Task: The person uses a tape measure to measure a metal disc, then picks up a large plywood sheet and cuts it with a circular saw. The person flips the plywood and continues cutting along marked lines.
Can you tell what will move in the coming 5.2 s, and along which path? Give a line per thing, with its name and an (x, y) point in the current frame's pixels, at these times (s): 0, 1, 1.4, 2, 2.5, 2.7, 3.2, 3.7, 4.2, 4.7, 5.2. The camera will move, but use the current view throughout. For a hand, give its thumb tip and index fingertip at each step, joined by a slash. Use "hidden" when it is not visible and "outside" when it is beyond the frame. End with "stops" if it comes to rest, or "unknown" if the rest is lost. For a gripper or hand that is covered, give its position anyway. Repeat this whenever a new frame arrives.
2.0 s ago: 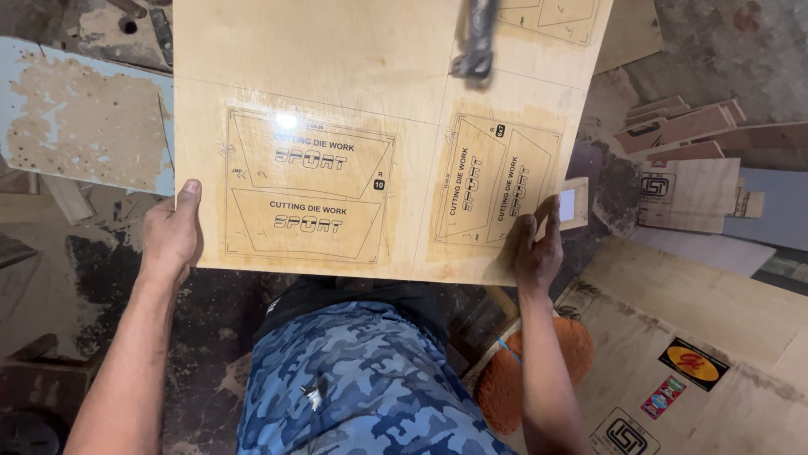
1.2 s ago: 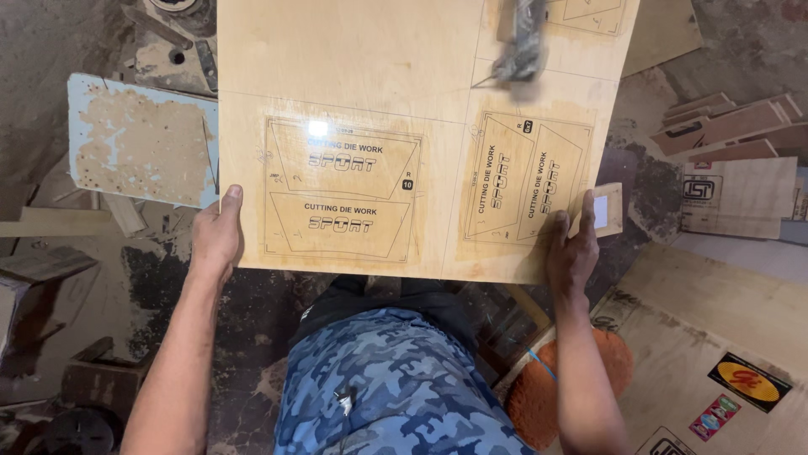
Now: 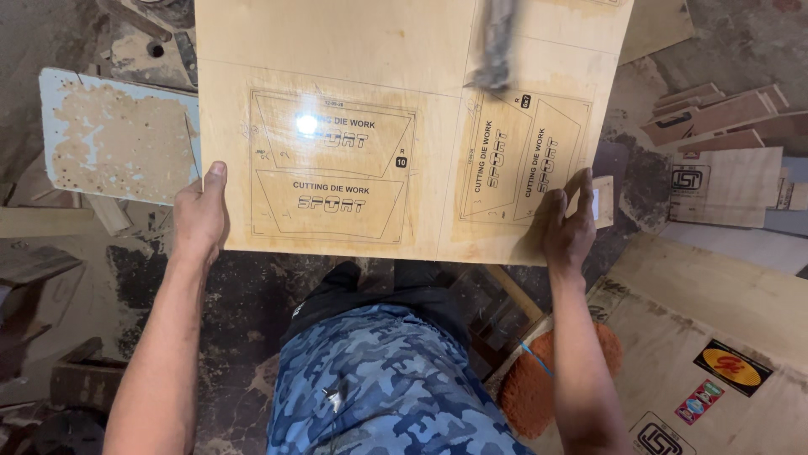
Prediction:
left hand: (217, 166)/(227, 179) (218, 153)/(231, 168) (218, 145)/(229, 162) (214, 140)/(228, 158) (216, 129)/(227, 153) (217, 127)/(228, 148) (216, 113)/(230, 141) (220, 110)/(232, 141) (220, 93)/(230, 127) (219, 85)/(229, 120) (219, 86)/(229, 119)
right hand: (560, 192)/(590, 170) (564, 188)/(594, 165) (567, 182)/(597, 160) (566, 172)/(597, 151) (571, 164)/(602, 142) (569, 161)/(600, 140) (571, 157)/(604, 136) (576, 153)/(607, 130) (577, 150)/(610, 128) (581, 142)/(612, 122) (580, 131)/(614, 109)

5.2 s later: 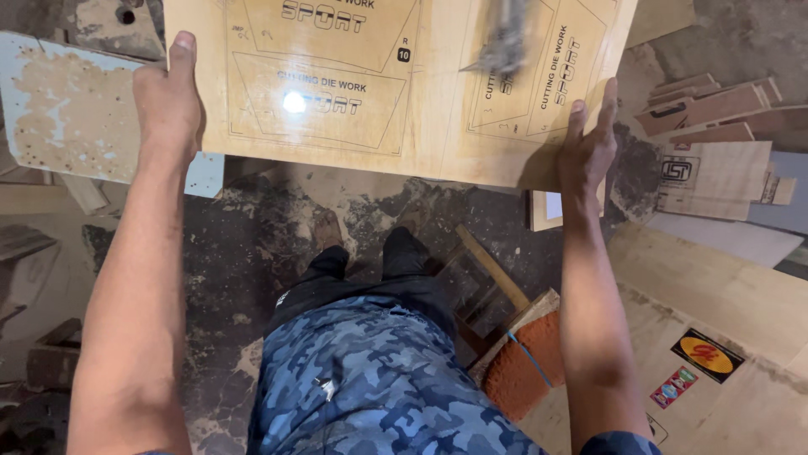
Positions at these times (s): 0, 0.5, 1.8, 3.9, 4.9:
large plywood sheet with printed template: (366, 76) (367, 75) (371, 67) (381, 59) (382, 53)
left hand: (183, 39)/(197, 79) (182, 31)/(197, 73) (184, 8)/(189, 44) unknown
right hand: (578, 104)/(615, 80) (578, 101)/(615, 76) (579, 90)/(615, 66) (587, 72)/(622, 52) (593, 56)/(628, 37)

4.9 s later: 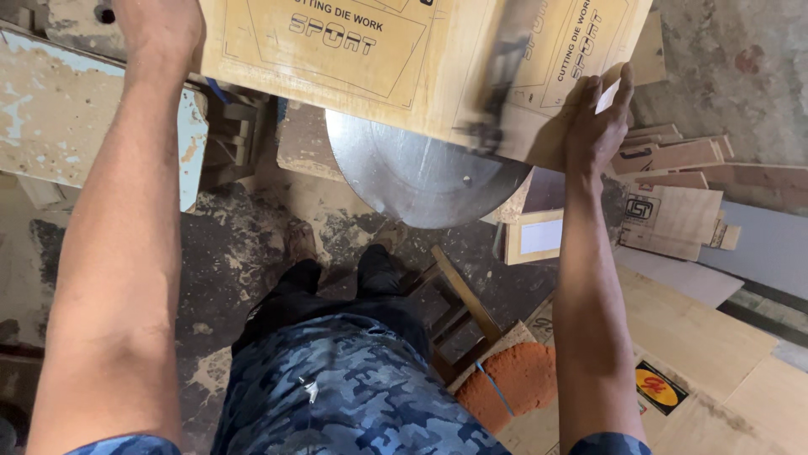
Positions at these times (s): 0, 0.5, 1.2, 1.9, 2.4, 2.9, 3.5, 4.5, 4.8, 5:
large plywood sheet with printed template: (385, 56) (389, 45) (315, 62) (263, 200) (315, 176) (350, 181) (331, 228) (315, 214) stops
narrow plywood strip with two printed templates: hidden hidden (589, 112) (501, 328) (509, 342) (527, 386) stops
right hand: (597, 79)/(632, 63) (600, 63)/(632, 54) (608, 201)/(598, 218) (480, 414)/(462, 411) (449, 365)/(469, 368) (451, 361)/(439, 339) (510, 327)/(544, 310) (514, 291)/(547, 271) (517, 286)/(549, 265) (519, 285)/(551, 265)

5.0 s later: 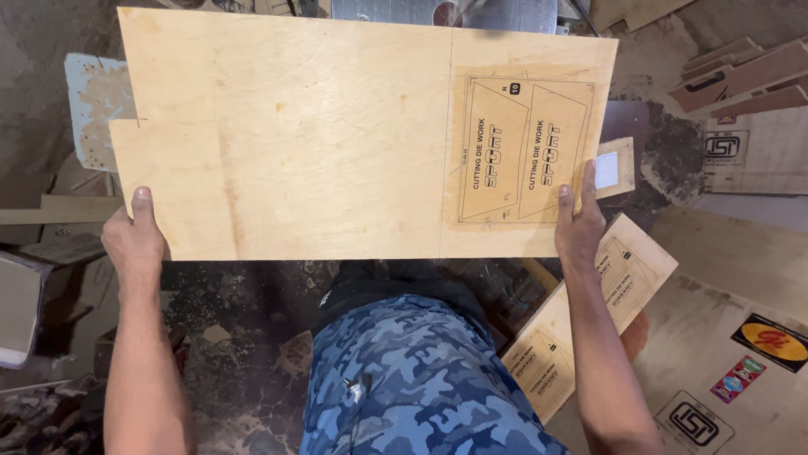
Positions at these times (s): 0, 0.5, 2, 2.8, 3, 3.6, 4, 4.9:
large plywood sheet with printed template: (364, 142) (356, 132) (339, 125) (342, 124) (340, 125) (350, 128) (352, 124) (365, 114)
left hand: (143, 191)/(141, 207) (147, 180)/(148, 200) (149, 161)/(152, 153) (151, 154)/(152, 149) (154, 150)/(156, 144) (156, 146)/(158, 142) (155, 147)/(158, 138) (155, 134)/(159, 143)
right hand: (564, 188)/(593, 163) (576, 182)/(605, 154) (587, 166)/(615, 138) (590, 158)/(619, 130) (591, 156)/(621, 129) (594, 155)/(622, 127) (597, 152)/(627, 123) (610, 136)/(640, 107)

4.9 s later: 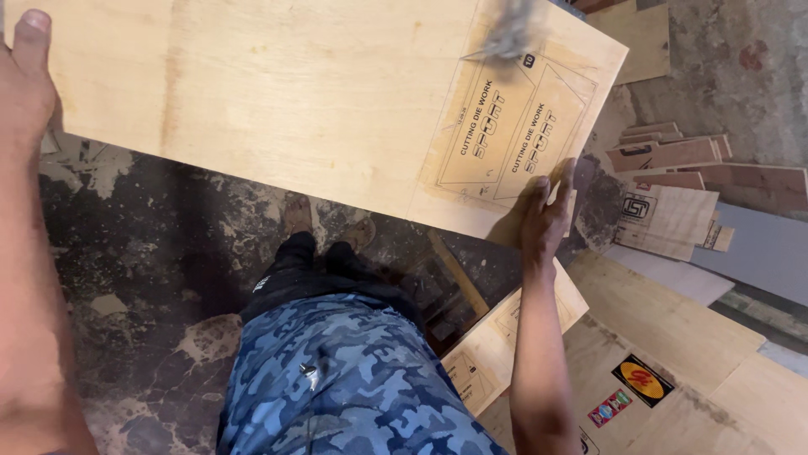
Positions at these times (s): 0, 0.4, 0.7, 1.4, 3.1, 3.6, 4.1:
large plywood sheet with printed template: (318, 86) (328, 82) (331, 75) (331, 73) (339, 55) stops
left hand: (37, 23)/(41, 37) (37, 18)/(30, 39) (35, 14)/(35, 45) outside/(29, 23) unknown
right hand: (544, 181)/(573, 162) (546, 177)/(577, 158) (547, 171)/(581, 151) (547, 164)/(580, 145) (561, 144)/(593, 123) (565, 134)/(597, 114) (568, 131)/(601, 110)

